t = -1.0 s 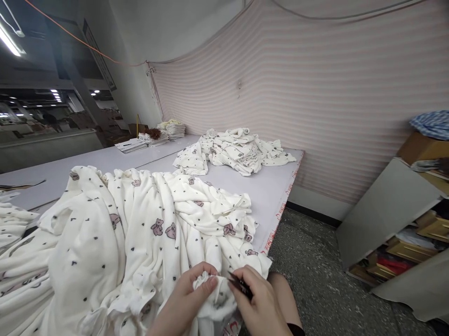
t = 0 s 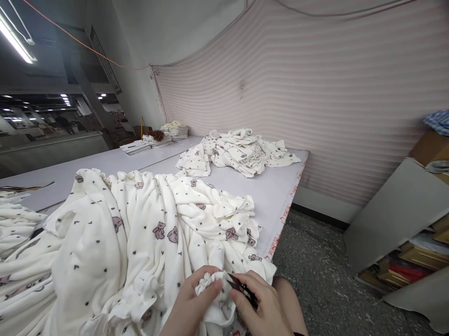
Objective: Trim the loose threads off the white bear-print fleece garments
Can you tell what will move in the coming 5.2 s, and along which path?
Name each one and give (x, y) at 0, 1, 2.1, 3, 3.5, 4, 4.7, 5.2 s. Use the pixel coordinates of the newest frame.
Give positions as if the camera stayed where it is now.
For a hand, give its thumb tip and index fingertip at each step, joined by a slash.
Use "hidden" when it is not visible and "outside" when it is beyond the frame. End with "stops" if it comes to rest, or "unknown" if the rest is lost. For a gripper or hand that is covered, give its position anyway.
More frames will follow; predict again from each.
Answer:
dark thread snips: (243, 290) (244, 284) (248, 278) (240, 289) (258, 301) (266, 269) (239, 295) (243, 298)
white bear-print fleece garment: (217, 301) (220, 300) (221, 296) (220, 303) (156, 279) (156, 296) hidden hidden
white bear-print fleece garment: hidden hidden hidden hidden (229, 271) (233, 273) (208, 289) (216, 314)
left hand: (222, 277)/(220, 275) (226, 279)/(225, 278) (221, 269)/(221, 270) (226, 270)/(227, 279) (135, 233)/(147, 233) (142, 251)/(151, 259) (205, 280)/(201, 284) (201, 299)/(208, 298)
right hand: (233, 288)/(228, 282) (235, 283)/(229, 282) (236, 272)/(234, 279) (233, 292)/(226, 285) (266, 303)/(252, 279) (263, 268)/(264, 270) (235, 298)/(231, 284) (229, 308)/(225, 289)

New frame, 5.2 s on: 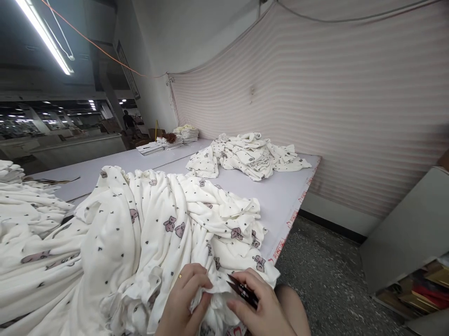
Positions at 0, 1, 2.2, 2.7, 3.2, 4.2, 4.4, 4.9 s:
dark thread snips: (243, 292) (235, 282) (241, 276) (270, 281) (276, 261) (256, 280) (250, 276) (256, 273)
white bear-print fleece garment: (217, 303) (214, 299) (220, 296) (220, 292) hidden hidden hidden hidden
white bear-print fleece garment: hidden hidden hidden (246, 255) (249, 273) (239, 278) (237, 281) (236, 283)
left hand: (205, 287)/(211, 287) (211, 273)/(211, 280) (220, 266)/(222, 265) (204, 278)/(198, 288) unknown
right hand: (230, 299)/(227, 282) (221, 280)/(221, 279) (232, 273)/(224, 266) (259, 277)/(251, 283) (265, 256)/(264, 267) (253, 284)/(246, 264) (251, 281)/(243, 265) (252, 278)/(244, 263)

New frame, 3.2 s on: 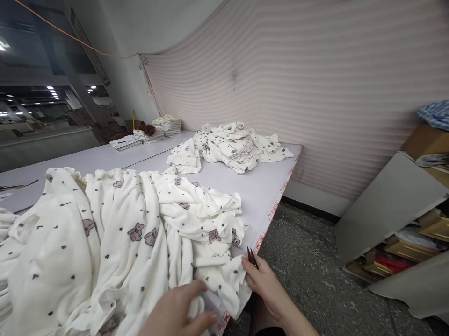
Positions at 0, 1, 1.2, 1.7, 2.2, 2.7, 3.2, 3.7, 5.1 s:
dark thread snips: (253, 260) (229, 287) (223, 284) (229, 280) (218, 282) (218, 269) (218, 276) (225, 268) (223, 241)
white bear-print fleece garment: (224, 277) (210, 289) (208, 293) (207, 295) (198, 298) (197, 295) (200, 294) (202, 288) hidden
right hand: (241, 257)/(241, 267) (225, 292)/(218, 270) (223, 290)/(215, 273) (225, 286)/(217, 270) (208, 279)/(203, 272) (208, 271)/(205, 265) (208, 276)/(203, 266) (210, 269)/(208, 261) (229, 240)/(220, 227)

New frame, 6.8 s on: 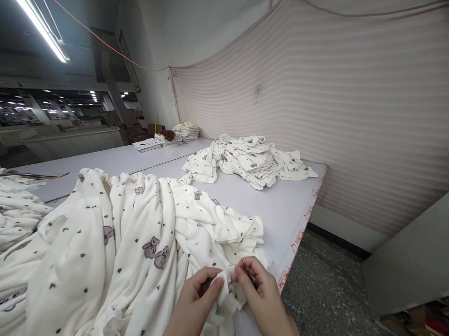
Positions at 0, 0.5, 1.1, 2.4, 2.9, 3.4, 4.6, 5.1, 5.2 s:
dark thread snips: (251, 277) (246, 286) (247, 281) (250, 272) (237, 303) (251, 248) (239, 261) (239, 264) (237, 268)
white bear-print fleece garment: (223, 294) (223, 296) (224, 301) (228, 286) (174, 276) hidden hidden hidden hidden
white bear-print fleece garment: hidden hidden hidden hidden (230, 279) (230, 263) (220, 278) (218, 277) (216, 277)
left hand: (225, 277)/(228, 278) (227, 279)/(231, 274) (230, 286)/(230, 281) (227, 266)/(223, 269) (189, 255)/(186, 258) (225, 281)/(227, 261) (224, 267)/(223, 259) (221, 265)/(222, 259) (221, 262)/(221, 257)
right hand: (236, 270)/(235, 276) (235, 279)/(228, 274) (234, 273)/(232, 280) (242, 268)/(240, 280) (247, 310)/(234, 287) (243, 241)/(243, 259) (229, 251)/(227, 263) (230, 257)/(228, 263) (226, 263)/(223, 261)

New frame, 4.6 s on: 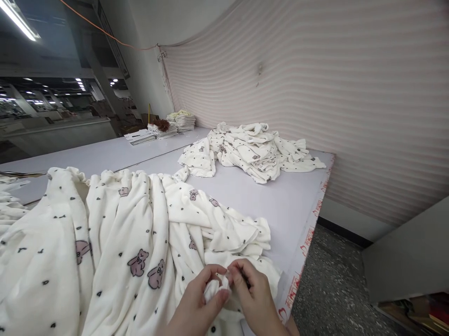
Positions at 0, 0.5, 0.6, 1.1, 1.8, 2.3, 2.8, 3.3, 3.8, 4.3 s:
dark thread snips: (245, 279) (245, 282) (242, 288) (240, 281) (244, 284) (270, 289) (276, 297) (284, 309) (282, 318) (261, 298)
white bear-print fleece garment: (222, 294) (220, 293) (217, 293) (217, 298) (223, 297) (190, 303) hidden hidden hidden hidden
white bear-print fleece garment: hidden hidden hidden hidden hidden (243, 285) (253, 289) (247, 300) (245, 310) (235, 314)
left hand: (226, 288)/(225, 275) (223, 286)/(223, 275) (222, 283)/(222, 272) (220, 276)/(217, 278) (230, 284)/(227, 282) (191, 257)/(186, 260) (236, 295)/(242, 295) (231, 319)/(233, 332) (242, 296)/(240, 293) (241, 297)/(240, 298)
right hand: (233, 267)/(230, 280) (233, 274)/(231, 281) (229, 282)/(225, 279) (227, 281)/(227, 279) (233, 276)/(234, 279) (279, 299)/(264, 278) unknown

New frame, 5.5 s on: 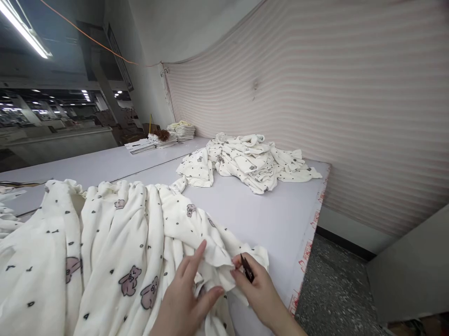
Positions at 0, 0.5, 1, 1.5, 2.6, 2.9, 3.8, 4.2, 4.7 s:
dark thread snips: (248, 269) (248, 298) (249, 301) (246, 300) (235, 296) (245, 286) (275, 256) (273, 276) (260, 293)
white bear-print fleece garment: (210, 247) (216, 279) (219, 289) (218, 292) (214, 317) (213, 314) (219, 307) hidden hidden
white bear-print fleece garment: hidden (244, 259) (244, 259) (244, 259) (244, 259) (244, 259) (250, 269) (243, 278) (240, 278)
left hand: (213, 283)/(205, 251) (210, 297)/(219, 297) (210, 297)/(216, 302) (214, 300)/(216, 306) (221, 287)/(220, 292) (214, 282)/(213, 271) (227, 292)/(224, 294) (228, 290)/(233, 289) (227, 290)/(230, 300)
right hand: (234, 265)/(234, 269) (239, 300)/(236, 295) (238, 302)/(229, 294) (236, 301)/(229, 294) (226, 298)/(220, 290) (234, 281)/(229, 282) (265, 244)/(267, 262) (258, 267)/(258, 269) (252, 293)/(242, 286)

